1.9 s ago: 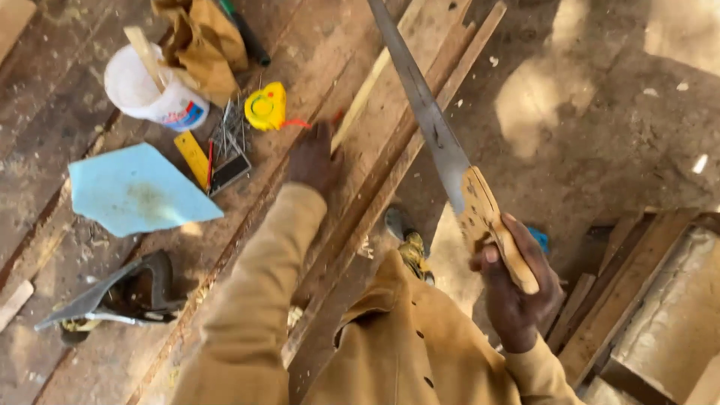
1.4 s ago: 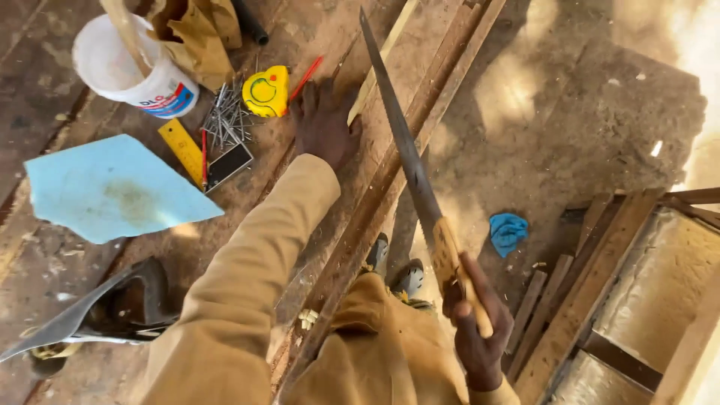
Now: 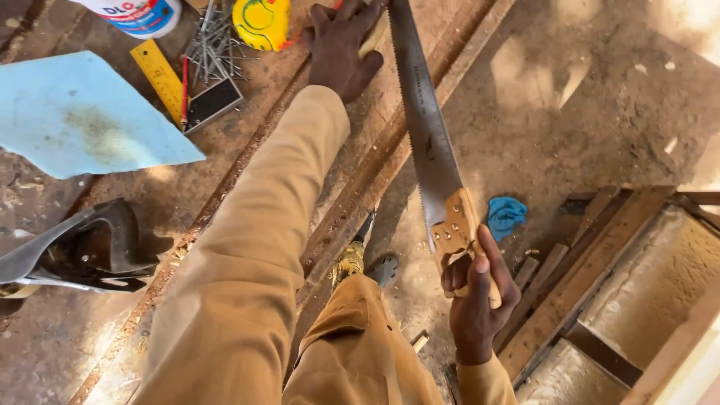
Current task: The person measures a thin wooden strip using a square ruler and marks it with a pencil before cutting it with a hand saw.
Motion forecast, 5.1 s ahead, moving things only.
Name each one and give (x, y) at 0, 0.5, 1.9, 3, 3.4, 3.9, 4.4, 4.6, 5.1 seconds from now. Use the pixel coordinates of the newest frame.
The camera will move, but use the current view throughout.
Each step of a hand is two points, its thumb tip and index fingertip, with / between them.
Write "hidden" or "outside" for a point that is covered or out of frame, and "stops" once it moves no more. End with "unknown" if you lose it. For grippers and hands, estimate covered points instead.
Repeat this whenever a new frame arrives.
hand saw with wooden handle: (434, 158) (430, 156) (430, 91) (426, 77) (416, 84) (399, 139) (413, 159) (395, 53) (395, 86)
long thin wooden strip: (371, 40) (367, 38) (383, 34) (381, 24) (359, 60) (340, 71) (344, 61) (354, 59) (345, 70)
left hand: (377, 59)/(384, 1) (373, 61)/(386, 3) (375, 60)/(389, 2) (378, 59)/outside (364, 76)/(330, 40) (358, 76)/(352, 45) stops
right hand: (480, 260)/(479, 228) (472, 263)/(476, 232) (467, 188)/(468, 159) (457, 169)/(460, 141) (445, 174)/(451, 134) (431, 231)/(433, 197) (451, 273)/(454, 242) (423, 154)/(431, 118) (422, 171)/(431, 139)

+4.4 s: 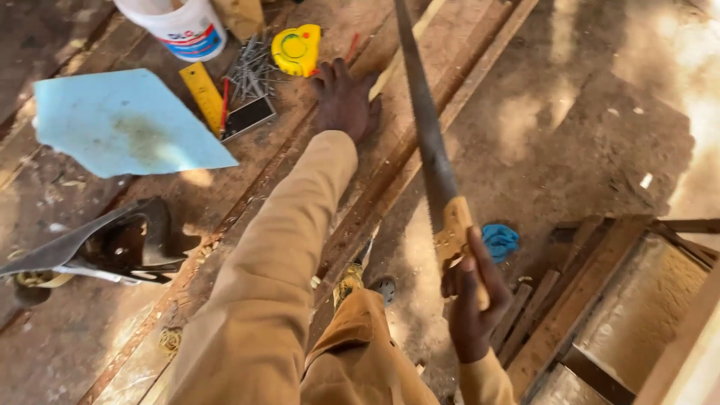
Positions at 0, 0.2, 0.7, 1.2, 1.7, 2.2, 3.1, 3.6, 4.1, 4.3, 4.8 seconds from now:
hand saw with wooden handle: (435, 163) (424, 78) (422, 104) (420, 103) (417, 74) (417, 73) (430, 175) (429, 173) (427, 130) (431, 163) (440, 175)
right hand: (469, 260)/(471, 233) (445, 158)/(450, 130) (444, 173)/(450, 148) (440, 195)/(447, 161) (439, 156)/(444, 125) (440, 143)/(446, 115) (458, 274)/(462, 247) (457, 266)/(464, 235) (452, 228)/(459, 200) (456, 247)/(465, 220) (468, 272)/(474, 244)

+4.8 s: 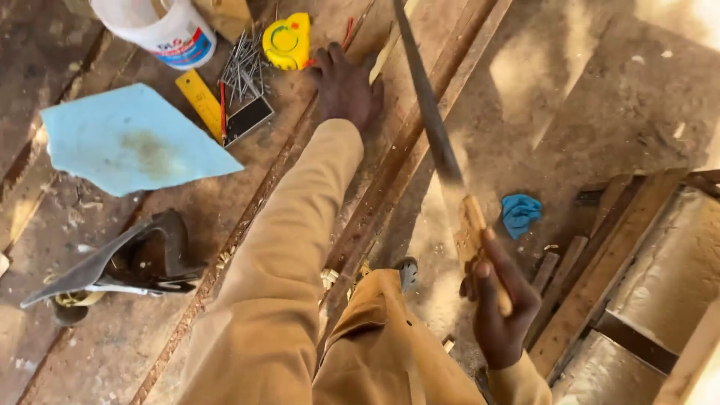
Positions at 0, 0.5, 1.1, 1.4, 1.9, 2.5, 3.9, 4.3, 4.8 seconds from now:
hand saw with wooden handle: (443, 158) (442, 160) (448, 166) (428, 48) (427, 42) (429, 50) (458, 178) (444, 117) (448, 95)
right hand: (481, 256)/(486, 226) (470, 256)/(478, 227) (478, 260)/(487, 229) (442, 114)/(446, 81) (443, 115)/(445, 88) (441, 113)/(446, 83) (487, 275)/(493, 244) (462, 199)/(468, 169) (463, 167)/(465, 135)

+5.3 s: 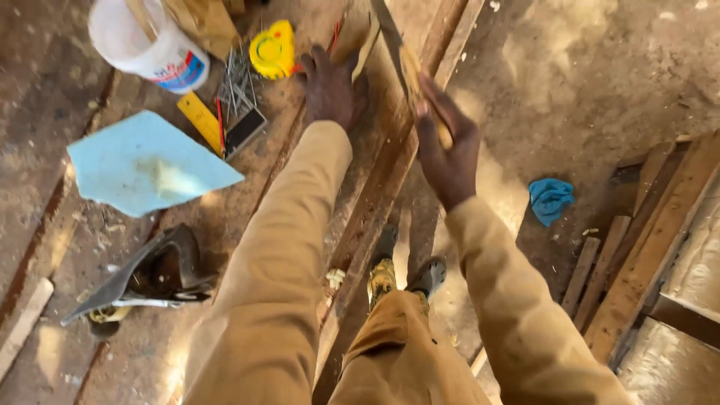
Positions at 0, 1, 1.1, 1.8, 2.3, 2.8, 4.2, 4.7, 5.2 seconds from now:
hand saw with wooden handle: (396, 45) (400, 102) (387, 34) (403, 71) (401, 64) (407, 65) (434, 166) (439, 175) (429, 161)
right hand: (422, 112)/(422, 83) (438, 172)/(442, 144) (416, 113)/(420, 84) (433, 156)/(437, 128) (423, 124)/(425, 96) (435, 138)/(435, 112) (468, 254)/(474, 225) (474, 265)/(479, 236) (467, 249)/(473, 218)

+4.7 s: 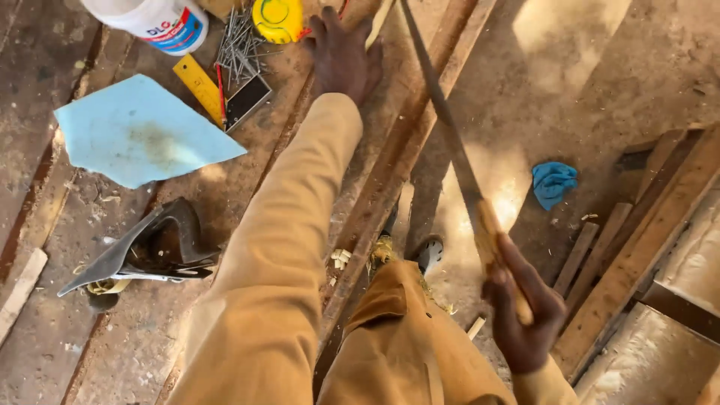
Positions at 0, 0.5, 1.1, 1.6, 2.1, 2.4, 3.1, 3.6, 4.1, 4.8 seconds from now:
hand saw with wooden handle: (461, 163) (450, 148) (460, 155) (456, 129) (444, 83) (444, 116) (431, 37) (444, 94) (438, 65) outside
long thin wooden strip: (375, 32) (369, 38) (378, 39) (377, 26) (376, 19) (380, 46) (381, 21) (373, 24) (363, 31) (332, 242)
left hand: (374, 42)/(364, 26) (373, 47)/(365, 23) (377, 46)/(369, 25) (382, 47)/(372, 24) (378, 49)/(373, 26) (380, 55)/(370, 33) (378, 47)/(371, 33) (376, 39)/(368, 24) (371, 42)/(358, 25) (361, 166)/(358, 175)
right hand: (493, 260)/(500, 230) (488, 244)/(495, 211) (498, 249)/(502, 216) (490, 225)/(497, 191) (478, 182)/(481, 148) (478, 189)/(484, 163) (465, 128)/(467, 97) (488, 184)/(490, 150) (484, 171)/(482, 127) outside

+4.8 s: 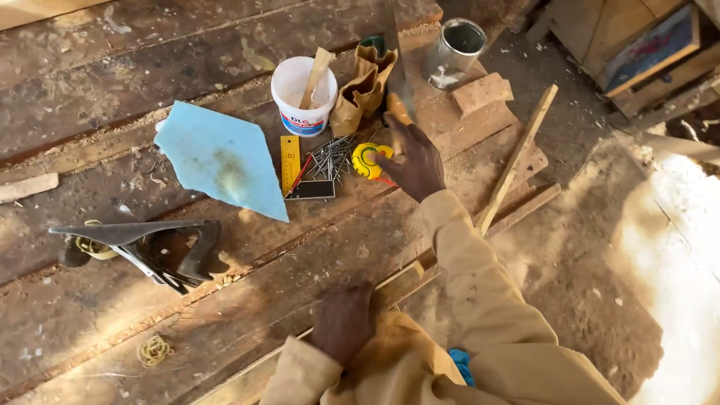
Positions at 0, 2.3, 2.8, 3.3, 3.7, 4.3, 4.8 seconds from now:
hand saw with wooden handle: (398, 88) hidden (402, 140) stops
long thin wooden strip: (321, 334) outside outside outside (346, 298) (365, 289) (363, 280)
short wooden strip offcut: (519, 155) (201, 210) (251, 233) stops
yellow and black try square: (291, 171) (291, 171) (291, 171) (291, 171) (291, 171) (300, 177) (370, 215)
red pencil: (300, 174) hidden hidden hidden hidden (322, 191) (413, 229)
left hand: (375, 296)/(368, 298) outside outside outside (140, 403)/(150, 401) (304, 336)/(297, 328) (321, 312)/(311, 312)
right hand: (375, 155)/(385, 120) (303, 187)/(299, 182) (292, 354)/(291, 358) (297, 395)/(288, 377) (371, 292)/(368, 276) (311, 219)/(309, 195) (387, 260)/(381, 241)

